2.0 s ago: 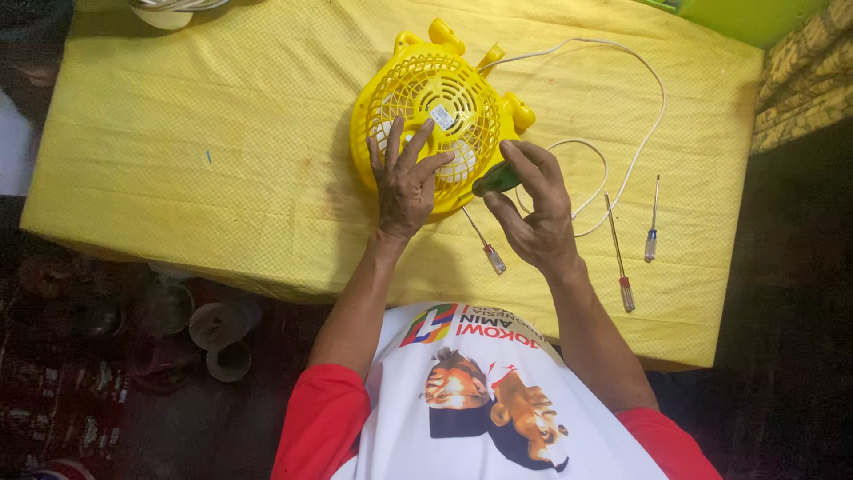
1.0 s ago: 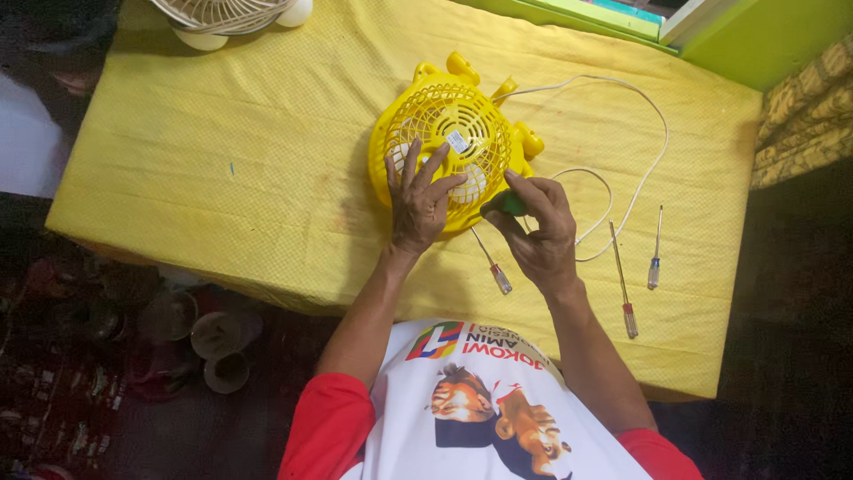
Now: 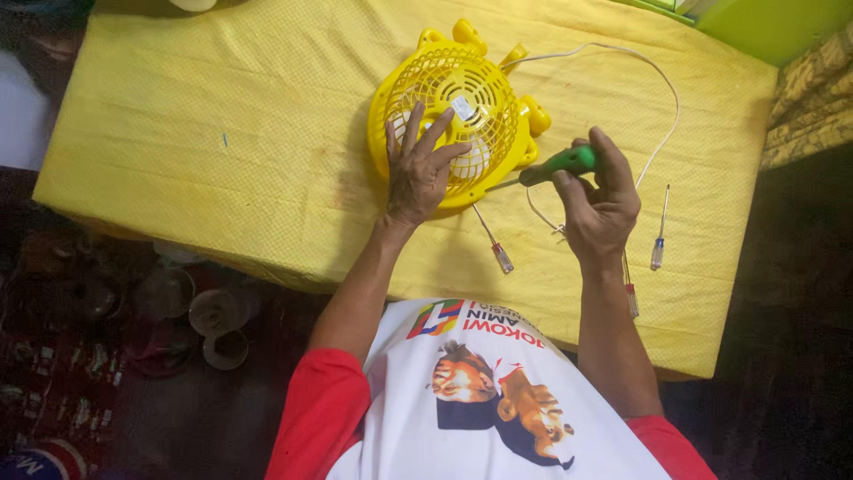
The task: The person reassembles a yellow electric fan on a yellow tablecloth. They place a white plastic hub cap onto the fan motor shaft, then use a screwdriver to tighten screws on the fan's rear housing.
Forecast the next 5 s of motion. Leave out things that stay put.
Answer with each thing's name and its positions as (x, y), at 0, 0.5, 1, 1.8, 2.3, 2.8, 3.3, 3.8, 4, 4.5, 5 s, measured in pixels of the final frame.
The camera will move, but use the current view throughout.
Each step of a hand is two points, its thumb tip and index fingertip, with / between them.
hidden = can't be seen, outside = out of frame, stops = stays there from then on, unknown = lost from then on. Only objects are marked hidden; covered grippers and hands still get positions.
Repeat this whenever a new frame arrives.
yellow electric fan: (448, 123) (451, 115) (450, 116) (450, 118) (456, 117) (467, 117) (473, 110) (460, 103) stops
green-handled screwdriver: (546, 169) (528, 174) (524, 171) (509, 175) (516, 171) (627, 163) (612, 179) (604, 188) (595, 191) (577, 191) (574, 197)
left hand: (448, 160)/(466, 150) (445, 155)/(465, 148) (444, 157)/(465, 150) (443, 161)/(466, 150) (448, 150)/(469, 141) (464, 160)/(461, 133) (478, 191)/(484, 139) (443, 184)/(463, 131) (440, 184)/(447, 130) (478, 207)/(486, 196) (487, 213)/(498, 202)
right hand: (562, 177)/(592, 134) (534, 185)/(564, 144) (524, 184)/(551, 143) (508, 186)/(518, 147) (513, 182)/(532, 146) (641, 173)/(682, 142) (634, 181)/(664, 156) (637, 181)/(653, 158) (630, 176)/(642, 154) (610, 167)/(622, 152) (606, 173)/(619, 160)

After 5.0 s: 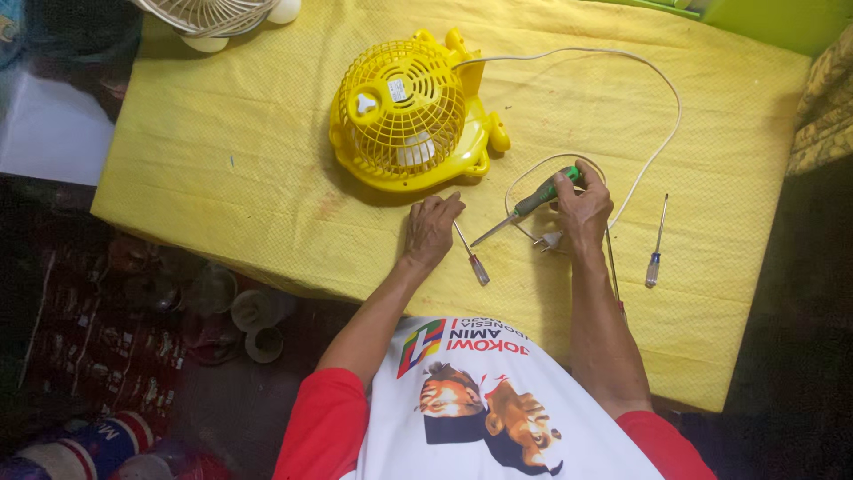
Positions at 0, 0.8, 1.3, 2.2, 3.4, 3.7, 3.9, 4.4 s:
green-handled screwdriver: (534, 200) (536, 202) (515, 174) stops
small metal screw: (461, 196) (467, 198) (475, 188) (477, 162) hidden hidden hidden hidden
left hand: (448, 217)/(459, 206) (467, 202)/(466, 192) (470, 187)/(461, 179) (455, 183)/(455, 157) (453, 201)/(452, 153) stops
right hand: (559, 174)/(577, 161) (556, 184)/(573, 171) (481, 191)/(481, 184) (480, 163)/(485, 158) (469, 160)/(472, 158) (467, 159)/(470, 157) (468, 160)/(473, 158) (519, 157)/(527, 146)

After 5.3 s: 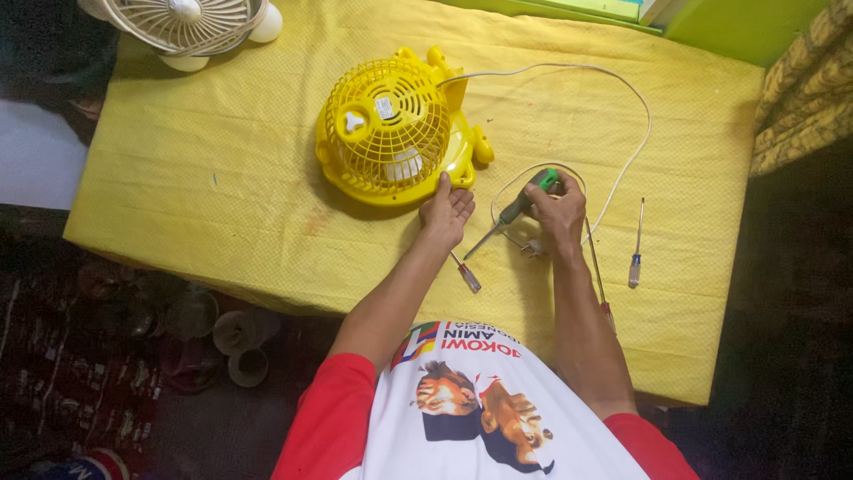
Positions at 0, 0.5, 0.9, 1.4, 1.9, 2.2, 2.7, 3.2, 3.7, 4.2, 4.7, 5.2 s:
green-handled screwdriver: (521, 203) (557, 158) (501, 155) (487, 148) (481, 147) (475, 144) (447, 144) (412, 148) (401, 148) (382, 132) (370, 132) (364, 132)
left hand: (445, 176)/(456, 185) (456, 196)/(452, 175) (450, 198)/(452, 176) (444, 199)/(452, 176) (442, 198)/(452, 175) (440, 198)/(447, 173) (440, 203)/(451, 176) stops
right hand: (529, 185)/(550, 169) (563, 157)/(603, 128) (510, 163)/(542, 129) (503, 160)/(533, 126) (496, 161)/(526, 125) (491, 157)/(523, 121) (481, 156)/(511, 115) (464, 155)/(466, 119) (459, 153)/(462, 113) (466, 151)/(472, 101) (464, 149)/(468, 103) (461, 150)/(466, 109)

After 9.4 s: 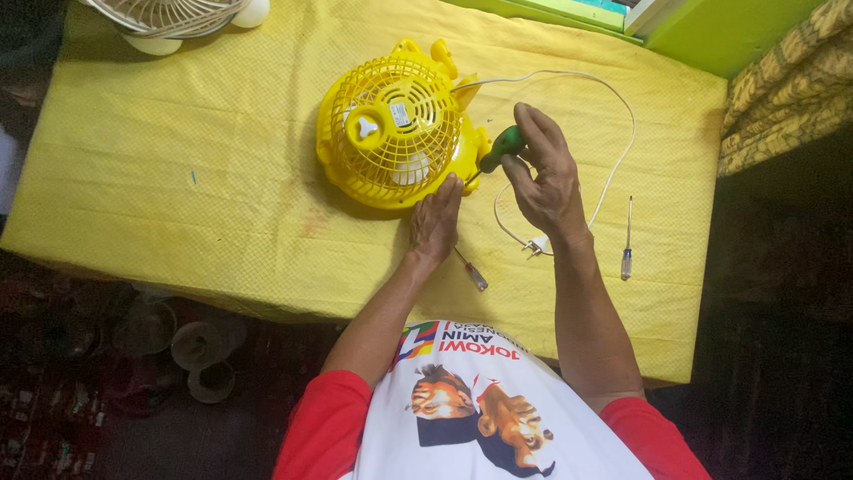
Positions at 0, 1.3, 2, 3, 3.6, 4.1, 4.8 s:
right hand: (508, 158)/(517, 111) (497, 154)/(513, 113) (494, 159)/(513, 108) (490, 158)/(509, 109) (495, 154)/(510, 109) (487, 155)/(509, 111) (494, 147)/(507, 114)

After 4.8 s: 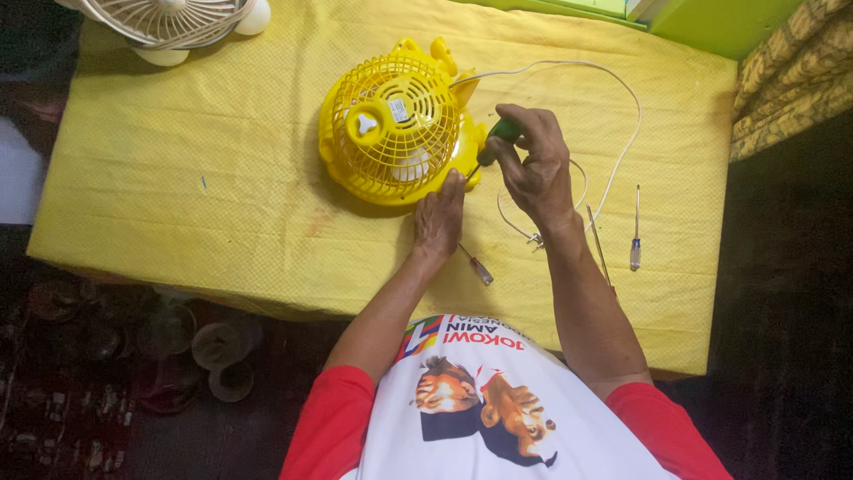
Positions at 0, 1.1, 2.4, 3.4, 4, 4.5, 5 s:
green-handled screwdriver: (497, 141) (515, 141) (541, 190) (551, 166) stops
small metal screw: hidden hidden hidden hidden hidden (509, 137) (496, 174)
left hand: (446, 213)/(458, 177) (447, 210)/(459, 175) (467, 197)/(461, 195) (479, 190)/(475, 168) (491, 198)/(483, 171) stops
right hand: (491, 140)/(500, 106) (508, 139)/(536, 112) (565, 172)/(582, 162) (506, 142)/(508, 126) (505, 122)/(504, 117) (509, 133)/(513, 131) (501, 170)/(499, 166)

